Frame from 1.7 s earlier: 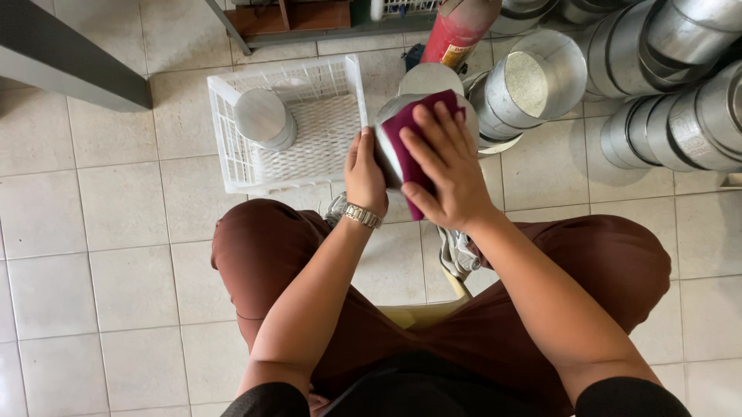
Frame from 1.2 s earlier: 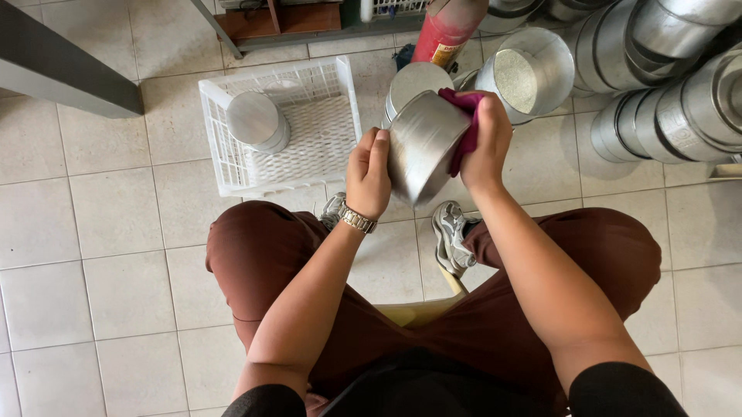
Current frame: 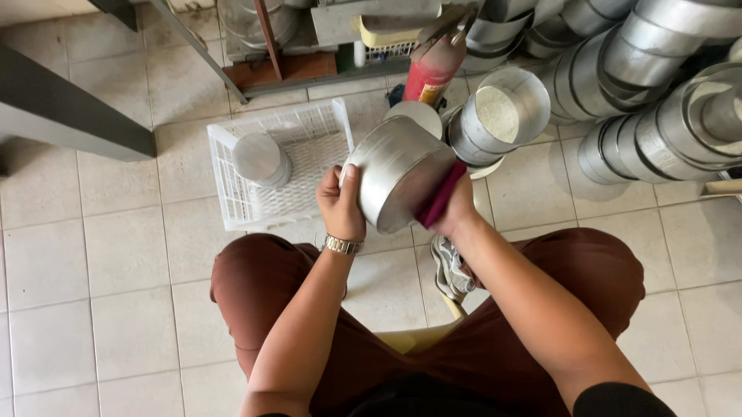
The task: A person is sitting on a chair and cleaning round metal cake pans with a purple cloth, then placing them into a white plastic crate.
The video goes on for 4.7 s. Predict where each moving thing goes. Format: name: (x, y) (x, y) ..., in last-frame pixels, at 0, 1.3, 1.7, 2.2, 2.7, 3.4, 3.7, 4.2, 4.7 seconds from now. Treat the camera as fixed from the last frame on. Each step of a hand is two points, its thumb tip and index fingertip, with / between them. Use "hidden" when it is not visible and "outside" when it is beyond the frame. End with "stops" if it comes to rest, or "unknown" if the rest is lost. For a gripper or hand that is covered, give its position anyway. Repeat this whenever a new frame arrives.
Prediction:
round metal cake pan: (400, 174) (392, 174) (403, 169) (390, 168) (385, 166) (390, 171) (392, 169) (390, 170) (406, 186)
purple cloth: (443, 195) (433, 164) (445, 145) (412, 154) (402, 163) (408, 158) (392, 173) (388, 186) (410, 179)
left hand: (345, 173)/(346, 194) (344, 165)/(343, 187) (355, 160)/(368, 157) (340, 160)/(352, 159) (339, 159)/(365, 156) (345, 163)/(364, 170) (347, 161)/(371, 174) (339, 159)/(363, 171) (376, 174)/(385, 202)
right hand: (438, 152)/(412, 153) (439, 144)/(423, 127) (446, 154)/(446, 116) (423, 158)/(416, 128) (382, 198)/(382, 146) (396, 191)/(399, 138) (375, 222)/(366, 174) (376, 235)/(363, 196) (404, 192)/(398, 160)

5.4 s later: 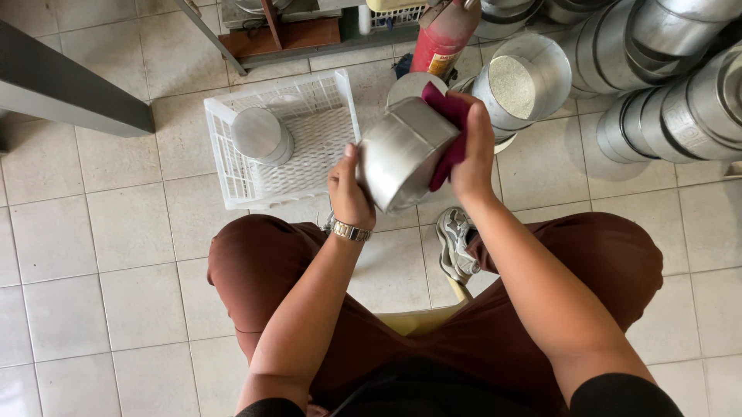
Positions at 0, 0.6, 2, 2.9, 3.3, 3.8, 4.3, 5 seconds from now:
round metal cake pan: (408, 154) (412, 164) (382, 137) (369, 126) (386, 130) (400, 154) (397, 146) (375, 144)
purple cloth: (450, 133) (434, 140) (446, 152) (485, 122) (527, 103) (477, 149) (431, 193) (434, 166)
left hand: (351, 155)/(364, 174) (363, 151)/(368, 184) (349, 155)/(372, 139) (311, 152)/(351, 126) (319, 145)/(365, 128) (361, 151)/(381, 146) (371, 147)/(367, 124) (344, 135)/(360, 138)
right hand: (483, 114)/(453, 103) (472, 172)/(439, 122) (472, 110)/(456, 138) (563, 109)/(496, 92) (528, 99)/(539, 99) (411, 202)/(414, 216) (430, 175)/(444, 222) (463, 124)/(423, 142)

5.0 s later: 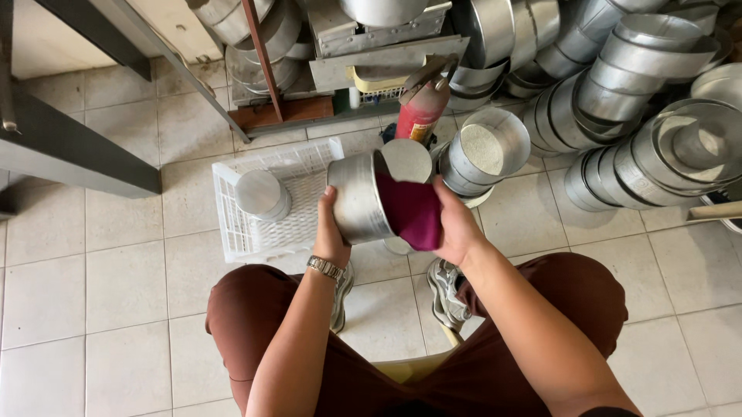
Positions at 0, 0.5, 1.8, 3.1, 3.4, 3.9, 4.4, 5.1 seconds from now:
round metal cake pan: (362, 197) (409, 207) (370, 197) (389, 201) (392, 210) (379, 190) (396, 192) (378, 195)
purple cloth: (412, 212) hidden (388, 217) (399, 226) (404, 217) (411, 200) (429, 184) (391, 227)
left hand: (334, 189)/(349, 192) (398, 229)/(379, 180) (333, 196)/(347, 191) (346, 193)/(368, 190) (365, 198)/(380, 202) (325, 188)/(362, 181) (385, 200)/(372, 172) (330, 184)/(364, 184)
right hand: (433, 177)/(402, 193) (422, 182)/(406, 185) (393, 242)/(387, 246) (400, 235)/(393, 245) (398, 220)/(398, 213) (435, 187)/(418, 178) (432, 166)/(406, 167) (388, 231)/(400, 251)

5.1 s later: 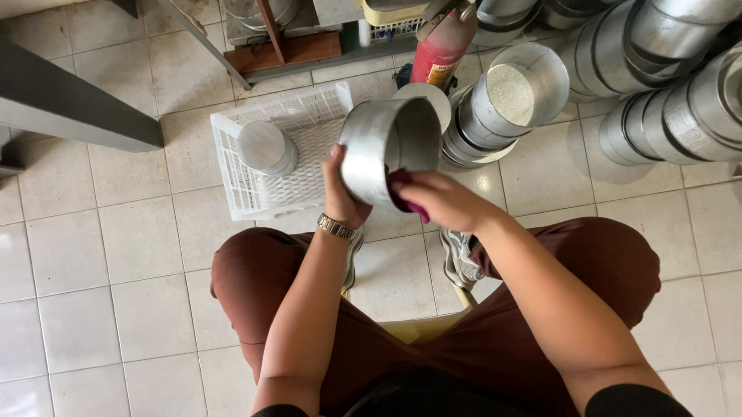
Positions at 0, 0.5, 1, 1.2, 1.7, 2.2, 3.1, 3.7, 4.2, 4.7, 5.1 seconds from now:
round metal cake pan: (391, 153) (401, 154) (409, 161) (404, 158) (403, 164) (401, 164) (400, 151) (404, 162) (408, 161) (418, 170) (409, 170)
purple cloth: (405, 191) (434, 150) (420, 140) (400, 181) (409, 177) (417, 170) (418, 143) (412, 155) (406, 148) (414, 141) (413, 204)
left hand: (336, 141)/(376, 140) (343, 165)/(376, 150) (350, 152)/(394, 149) (346, 157)/(395, 159) (343, 151)/(390, 149) (351, 156)/(382, 152) (347, 150)/(383, 145) (343, 148)/(387, 144) (342, 147)/(394, 148) (353, 146)/(407, 153) (353, 154)/(389, 154)
right hand: (401, 196)/(414, 218) (430, 149)/(428, 131) (412, 173)/(395, 146) (410, 213)/(389, 210) (421, 206)/(406, 204) (413, 200)/(410, 200) (405, 181)/(395, 163) (416, 190)/(414, 184) (415, 182)/(406, 152) (412, 174)/(394, 156) (404, 212)/(399, 224)

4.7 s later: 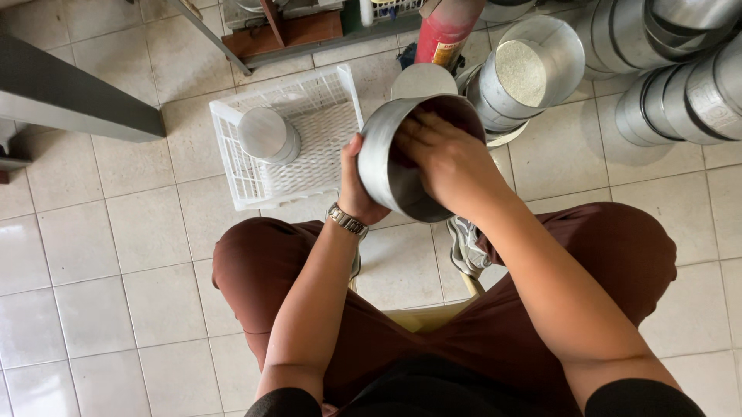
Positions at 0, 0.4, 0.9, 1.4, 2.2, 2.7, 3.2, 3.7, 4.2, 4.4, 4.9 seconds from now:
round metal cake pan: (420, 158) (412, 157) (397, 134) (405, 153) (378, 123) (382, 129) (372, 134) (385, 136) (417, 177) (388, 163) (367, 126)
purple cloth: (415, 127) (415, 193) (448, 119) (433, 134) (509, 85) (386, 166) (395, 151) (412, 148) (459, 129) (476, 94) (494, 68)
left hand: (351, 134)/(409, 139) (352, 142)/(390, 141) (337, 138)/(384, 130) (362, 141)/(388, 144) (309, 145)/(353, 119) (324, 146)/(367, 126) (321, 142)/(361, 138) (352, 155)/(374, 141) (369, 148)/(371, 174) (328, 141)/(333, 156) (307, 128)/(323, 132)
right hand: (413, 162)/(395, 144) (405, 201)/(401, 214) (473, 110)/(458, 99) (422, 182)/(411, 162) (568, 71)/(539, 48) (382, 185)/(368, 152) (407, 164)/(391, 120) (412, 153)/(412, 145) (470, 116)/(443, 137) (526, 78)/(493, 70) (494, 88)/(498, 68)

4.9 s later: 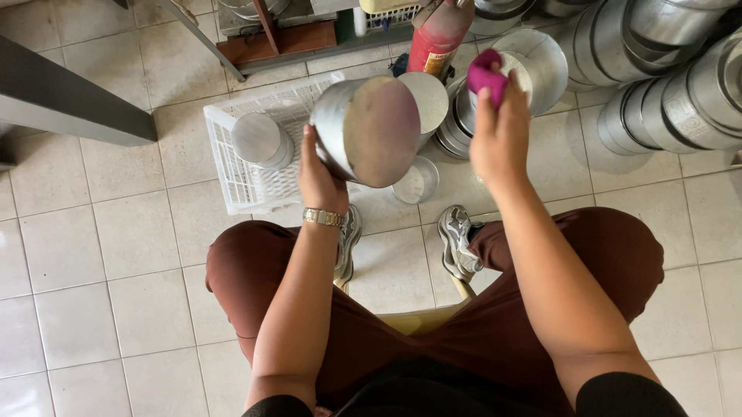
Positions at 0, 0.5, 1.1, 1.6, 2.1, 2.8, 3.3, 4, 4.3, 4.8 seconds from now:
round metal cake pan: (365, 131) (360, 125) (380, 142) (386, 147) (404, 155) (400, 168) (401, 169) (413, 150) (402, 174) (392, 167)
purple cloth: (488, 78) (379, 135) (397, 130) (391, 139) (437, 131) (387, 154) (393, 147) (478, 158) (446, 166) (442, 141)
left hand: (307, 132)/(322, 136) (305, 129)/(328, 138) (329, 139)/(347, 144) (338, 141)/(359, 151) (352, 155)/(374, 189) (362, 156)/(376, 189) (366, 162)/(369, 193) (349, 150)/(366, 138) (356, 143)/(351, 164) (337, 143)/(337, 169)
right hand: (489, 96)/(492, 78) (386, 191)/(371, 163) (400, 157)/(395, 114) (380, 187)/(378, 131) (457, 120)/(428, 115) (393, 195)/(378, 164) (404, 181)/(385, 147) (462, 116)/(448, 116) (437, 126)/(438, 157) (476, 107)/(460, 116)

